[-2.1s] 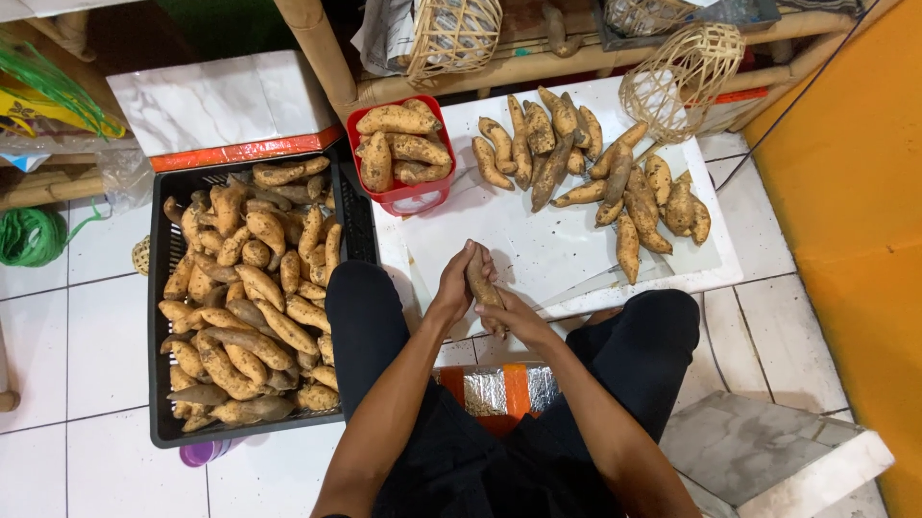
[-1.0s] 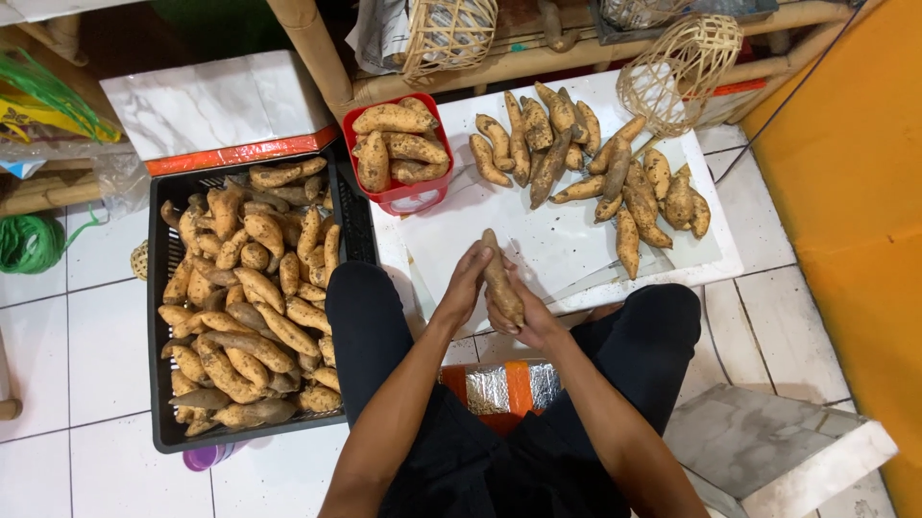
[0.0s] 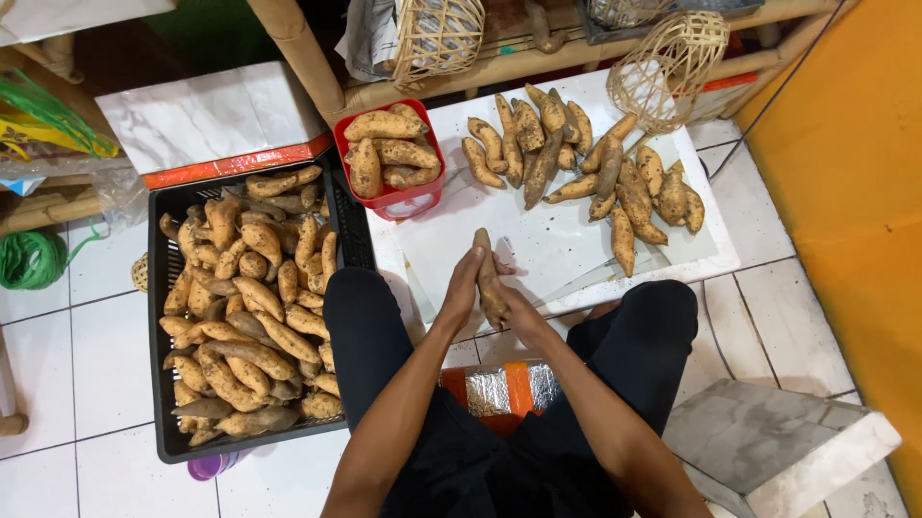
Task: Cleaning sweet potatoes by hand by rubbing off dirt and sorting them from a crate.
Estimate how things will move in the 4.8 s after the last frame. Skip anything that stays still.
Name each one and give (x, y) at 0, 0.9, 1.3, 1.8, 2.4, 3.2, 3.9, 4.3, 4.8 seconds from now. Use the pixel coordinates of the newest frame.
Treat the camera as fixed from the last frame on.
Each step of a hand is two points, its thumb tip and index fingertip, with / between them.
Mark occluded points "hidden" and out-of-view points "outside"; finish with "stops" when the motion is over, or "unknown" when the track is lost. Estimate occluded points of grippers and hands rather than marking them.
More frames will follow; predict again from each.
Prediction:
long brown sweet potato: (488, 279) (484, 294) (480, 283) (486, 270) (456, 260) (473, 261) (487, 263) (459, 260) (482, 271)
left hand: (482, 245)/(502, 256) (472, 248)/(482, 255) (460, 241)/(469, 237) (494, 254)/(494, 249) (446, 236)/(463, 246) (469, 238)/(491, 248) (492, 256)/(496, 256) (461, 250)/(456, 251) (482, 247)/(496, 251)
right hand: (494, 274)/(479, 308) (484, 285)/(474, 319) (479, 284)/(474, 285) (495, 270)/(492, 305) (473, 295)/(478, 307) (482, 297)/(474, 321) (477, 313)/(488, 337) (482, 296)/(484, 291) (474, 310)/(479, 325)

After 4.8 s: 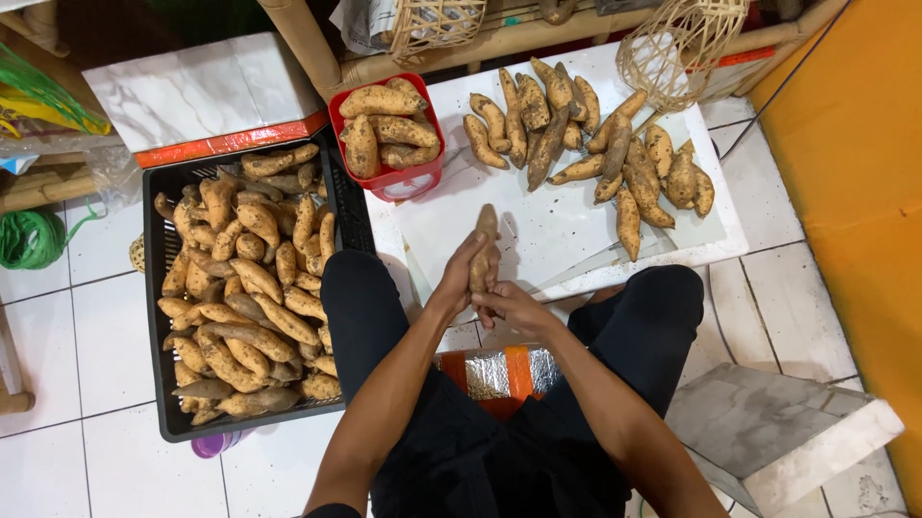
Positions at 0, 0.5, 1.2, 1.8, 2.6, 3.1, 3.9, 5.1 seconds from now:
long brown sweet potato: (483, 253) (469, 243) (515, 248) (528, 239) (533, 235) (484, 254) (476, 271) (458, 263)
left hand: (482, 229)/(497, 233) (483, 234)/(480, 229) (516, 276)/(512, 255) (531, 285)/(508, 303) (459, 226)/(490, 260) (492, 237)/(482, 231) (495, 253)/(486, 266) (427, 230)/(444, 236)
right hand: (473, 293)/(479, 309) (469, 284)/(476, 313) (517, 241)/(512, 229) (537, 234)/(514, 236) (533, 244)/(520, 231) (488, 250)/(485, 269) (469, 318)/(478, 311) (465, 287)/(486, 295)

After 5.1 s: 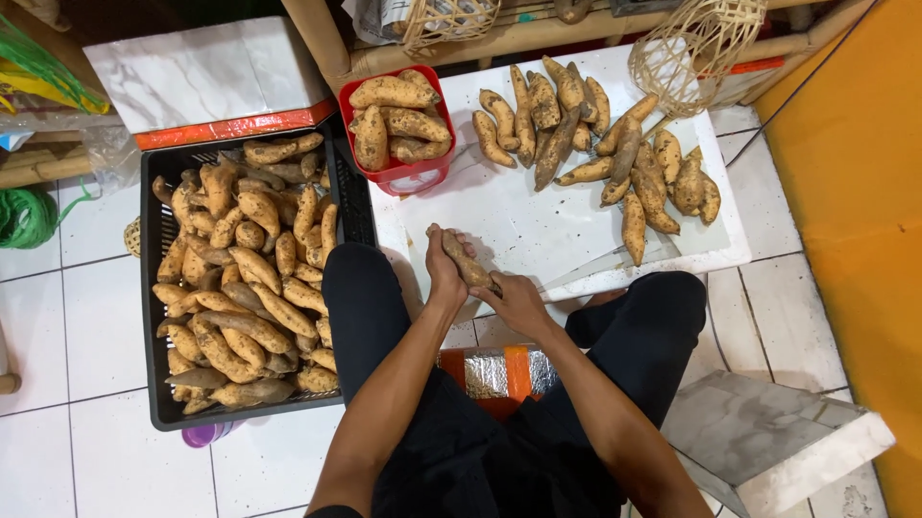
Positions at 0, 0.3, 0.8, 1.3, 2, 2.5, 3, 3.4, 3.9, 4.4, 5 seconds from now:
long brown sweet potato: (465, 262) (464, 259) (461, 257) (452, 251) (478, 268) (478, 246) (477, 271) (468, 263) (457, 266) (469, 275) (479, 275)
left hand: (435, 226)/(452, 233) (434, 224)/(453, 233) (426, 217)/(451, 227) (418, 216)/(445, 226) (485, 238)/(491, 263) (452, 218)/(462, 225) (454, 233)/(459, 262) (429, 217)/(444, 236) (418, 244)/(426, 239) (435, 224)/(452, 231) (477, 228)/(482, 244)
right hand: (472, 286)/(492, 295) (472, 289)/(492, 284) (472, 290)/(490, 284) (491, 270)/(488, 300) (489, 278)/(503, 300) (523, 247)/(520, 270) (503, 265)/(509, 288) (509, 259)/(511, 281) (475, 289)/(483, 263) (495, 300)/(502, 305) (466, 320)/(486, 323)

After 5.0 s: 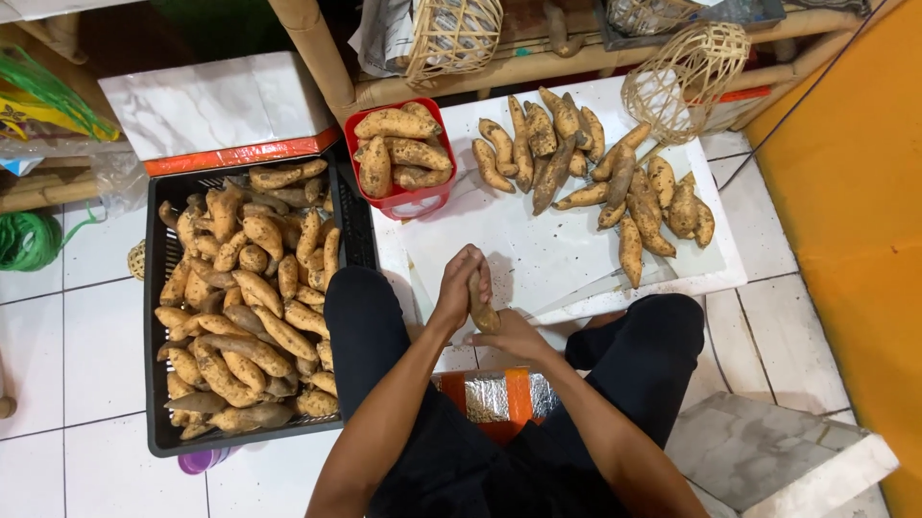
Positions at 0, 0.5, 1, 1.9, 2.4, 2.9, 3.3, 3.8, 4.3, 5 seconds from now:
long brown sweet potato: (480, 298) (487, 291) (506, 270) (503, 262) (504, 265) (506, 261) (504, 277) (497, 275) (495, 287) (500, 283)
left hand: (478, 251)/(483, 267) (469, 254)/(467, 244) (540, 304)/(541, 278) (521, 285)/(510, 254) (511, 272)/(511, 254) (504, 268)/(498, 242) (520, 285)/(510, 255) (496, 259)/(503, 253) (514, 274)/(506, 269) (520, 282)/(511, 279)
right hand: (468, 342)/(487, 345) (493, 311)/(501, 297) (506, 325)/(498, 326) (537, 269)/(499, 292) (537, 265)/(521, 304) (528, 266)/(502, 279) (526, 270)/(505, 275) (521, 269)/(494, 293) (475, 319)/(491, 329) (485, 319)/(497, 327)

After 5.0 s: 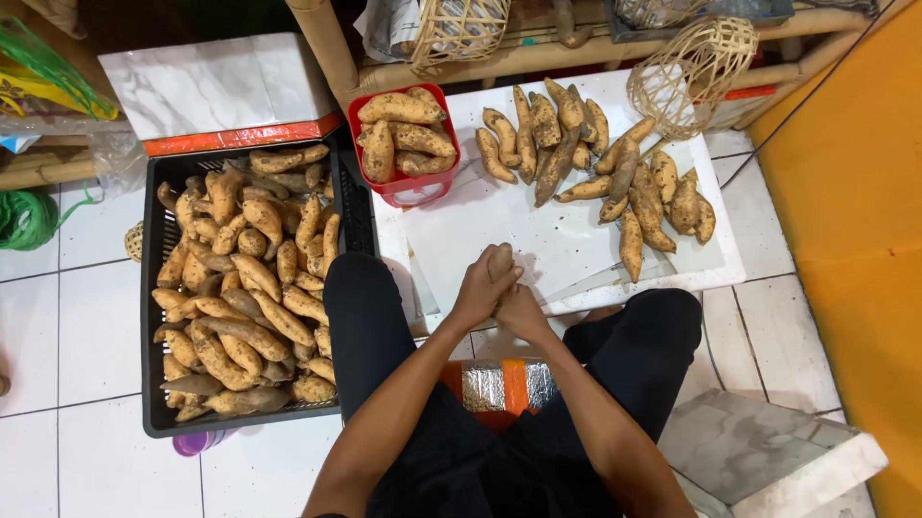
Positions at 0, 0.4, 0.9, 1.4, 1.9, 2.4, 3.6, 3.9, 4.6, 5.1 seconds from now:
long brown sweet potato: (500, 270) (490, 266) (478, 275) (472, 270) (466, 273) (464, 268) (475, 252) (487, 253) (484, 250) (496, 254)
left hand: (521, 268)/(511, 266) (499, 249)/(495, 253) (491, 246)/(485, 258) (449, 233)/(470, 245) (436, 235)/(461, 244) (444, 226)/(463, 241) (479, 240)/(476, 239) (517, 260)/(500, 240) (503, 245)/(497, 238) (514, 254)/(502, 231)
right hand: (484, 307)/(495, 315) (493, 304)/(501, 304) (473, 318)/(486, 323) (502, 294)/(506, 306) (480, 303)/(484, 323) (490, 292)/(492, 318) (512, 266)/(497, 281) (527, 257)/(517, 282) (504, 266)/(506, 252) (525, 262)/(509, 282)

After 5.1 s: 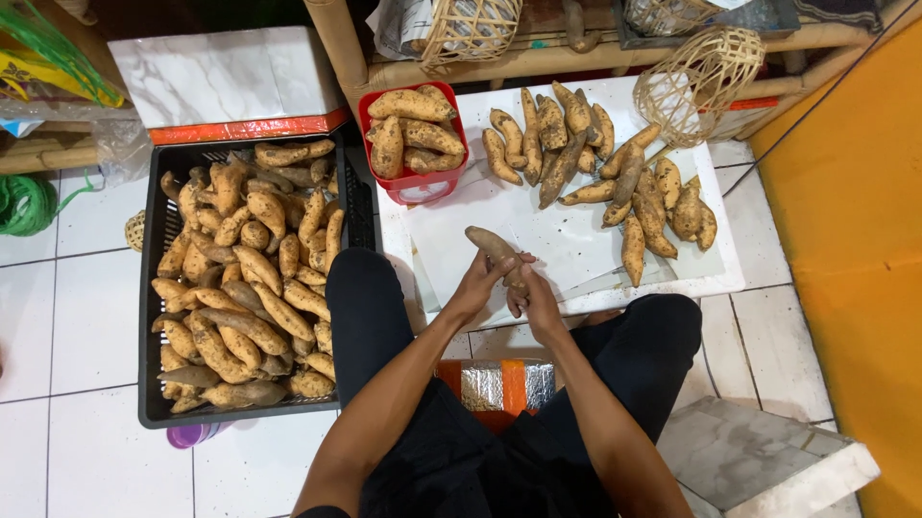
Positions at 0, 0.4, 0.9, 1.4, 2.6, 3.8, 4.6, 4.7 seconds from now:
left hand: (517, 256)/(505, 233) (525, 280)/(528, 259) (531, 276)/(505, 260) (519, 265)/(518, 257) (523, 259)/(512, 263) (519, 259)/(504, 256) (512, 257)/(511, 237) (511, 255)/(509, 236)
right hand: (526, 265)/(510, 284) (493, 305)/(505, 299) (508, 286)/(516, 280) (486, 297)/(497, 298) (496, 302)/(500, 297) (515, 289)/(512, 276) (515, 264)/(511, 304) (513, 268)/(517, 307)

